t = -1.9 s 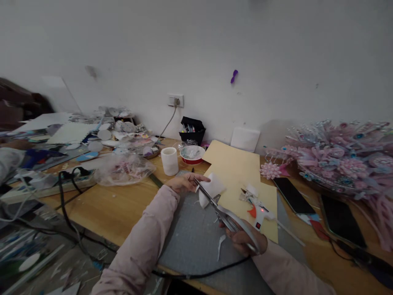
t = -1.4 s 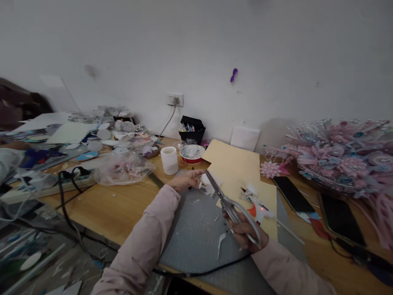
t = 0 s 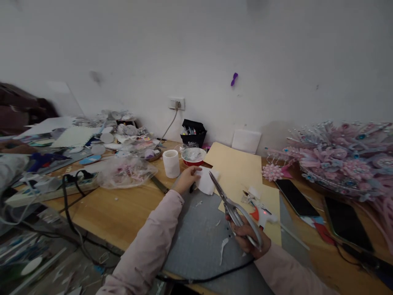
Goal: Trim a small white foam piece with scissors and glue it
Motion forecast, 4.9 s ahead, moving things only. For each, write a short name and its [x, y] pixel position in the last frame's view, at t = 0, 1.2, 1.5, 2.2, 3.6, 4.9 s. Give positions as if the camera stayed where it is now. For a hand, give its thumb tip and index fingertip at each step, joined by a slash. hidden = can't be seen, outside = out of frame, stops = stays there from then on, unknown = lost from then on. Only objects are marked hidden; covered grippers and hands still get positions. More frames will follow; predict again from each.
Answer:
white fabric strip: [207, 180] [205, 172] [206, 177] [208, 174] [211, 176] [211, 175]
left hand: [200, 178]/[202, 170] [205, 172]/[201, 167] [205, 172]/[206, 171] [205, 172]/[206, 166] [211, 180]/[211, 165] [211, 180]/[211, 165]
right hand: [235, 228]/[227, 219] [244, 223]/[230, 223] [244, 219]/[227, 220] [235, 226]/[223, 220] stops

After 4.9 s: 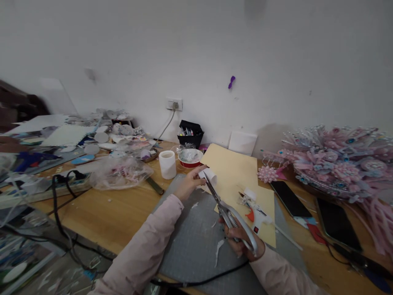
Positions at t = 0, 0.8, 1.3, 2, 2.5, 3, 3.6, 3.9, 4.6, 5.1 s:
right hand: [230, 229]/[221, 221] [230, 228]/[221, 221] [229, 229]/[221, 222] [228, 232]/[220, 222] [227, 232]/[220, 223] [228, 233]/[219, 223] [235, 223]/[224, 223] [236, 222]/[224, 221] [234, 223]/[224, 223] [232, 226]/[223, 223]

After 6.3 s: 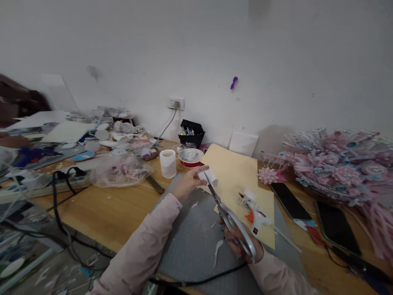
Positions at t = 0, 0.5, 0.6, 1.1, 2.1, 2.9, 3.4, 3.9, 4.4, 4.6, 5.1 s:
white fabric strip: [208, 177] [209, 177] [209, 177] [207, 175] [210, 179] [209, 179] [205, 186] [206, 187] [207, 194] stops
left hand: [208, 183]/[209, 168] [209, 185]/[210, 169] [209, 184]/[209, 168] [208, 182]/[207, 166] [209, 185]/[210, 169] [207, 185]/[210, 168] [198, 193]/[209, 176] [196, 194]/[208, 178] [193, 199]/[207, 186] [191, 200]/[206, 187] [192, 200]/[207, 190]
right hand: [231, 230]/[221, 224] [230, 230]/[221, 224] [231, 229]/[222, 223] [230, 230]/[221, 223] [229, 231]/[219, 223] [236, 222]/[222, 223] [240, 225]/[225, 228] [240, 227]/[226, 229] [240, 231]/[223, 235] [241, 233]/[226, 234] [239, 242]/[223, 236]

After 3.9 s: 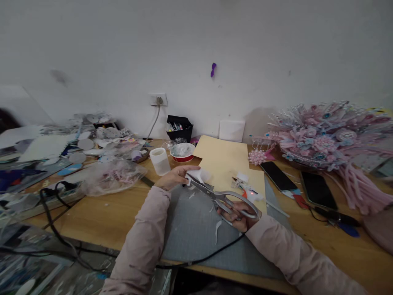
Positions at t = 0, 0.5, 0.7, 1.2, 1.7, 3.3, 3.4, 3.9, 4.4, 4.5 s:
large silver scissors: [221, 199] [219, 200] [219, 201] [219, 202] [219, 203] [218, 194] [216, 193] [223, 190] stops
white fabric strip: [198, 177] [201, 183] [200, 183] [201, 185] [202, 186] [182, 167] [181, 167] [176, 167] stops
small white foam piece: hidden hidden hidden hidden hidden [170, 146] [171, 147] [200, 168] stops
left hand: [190, 185]/[200, 168] [188, 190]/[200, 176] [186, 191]/[199, 177] [186, 191]/[201, 179] [185, 191]/[200, 180] [183, 164]/[171, 147] [187, 164]/[175, 147] [207, 174]/[203, 162] [205, 170]/[202, 171] [204, 169]/[201, 170]
right hand: [233, 206]/[221, 211] [234, 209]/[220, 216] [234, 211]/[221, 215] [233, 219]/[220, 217] [232, 220]/[218, 218] [219, 214]/[217, 204] [219, 214]/[218, 203] [224, 201]/[223, 200] [233, 192]/[223, 199] [234, 193]/[222, 199]

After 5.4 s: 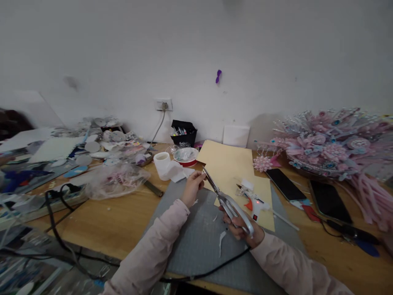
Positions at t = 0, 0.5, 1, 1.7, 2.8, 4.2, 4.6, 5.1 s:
left hand: [207, 174]/[204, 178] [210, 176]/[209, 180] [210, 178]/[211, 185] [206, 177]/[206, 183] [207, 178]/[207, 184] [206, 174]/[206, 175] [206, 175]/[208, 168] [207, 176]/[206, 172]

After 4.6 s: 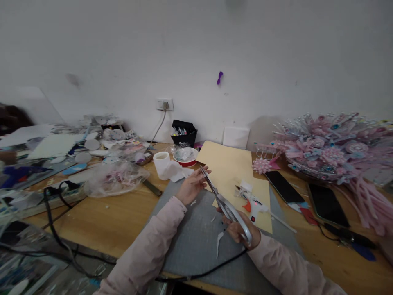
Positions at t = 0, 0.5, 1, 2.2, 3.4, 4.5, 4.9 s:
large silver scissors: [223, 203] [223, 204] [224, 204] [219, 206] [212, 196] stops
small white foam piece: [202, 172] [202, 172] [202, 171] [190, 165] [223, 195] [225, 195] [248, 202]
left hand: [205, 176]/[207, 168] [206, 176]/[206, 173] [206, 176]/[205, 173] [189, 164]/[187, 164] [224, 197]/[222, 200] [226, 199]/[223, 202] [213, 202]/[212, 203]
right hand: [230, 227]/[219, 212] [230, 227]/[219, 211] [230, 227]/[220, 212] [218, 219]/[215, 216] [222, 200]/[222, 200] [225, 198]/[227, 200] [240, 204]/[241, 207]

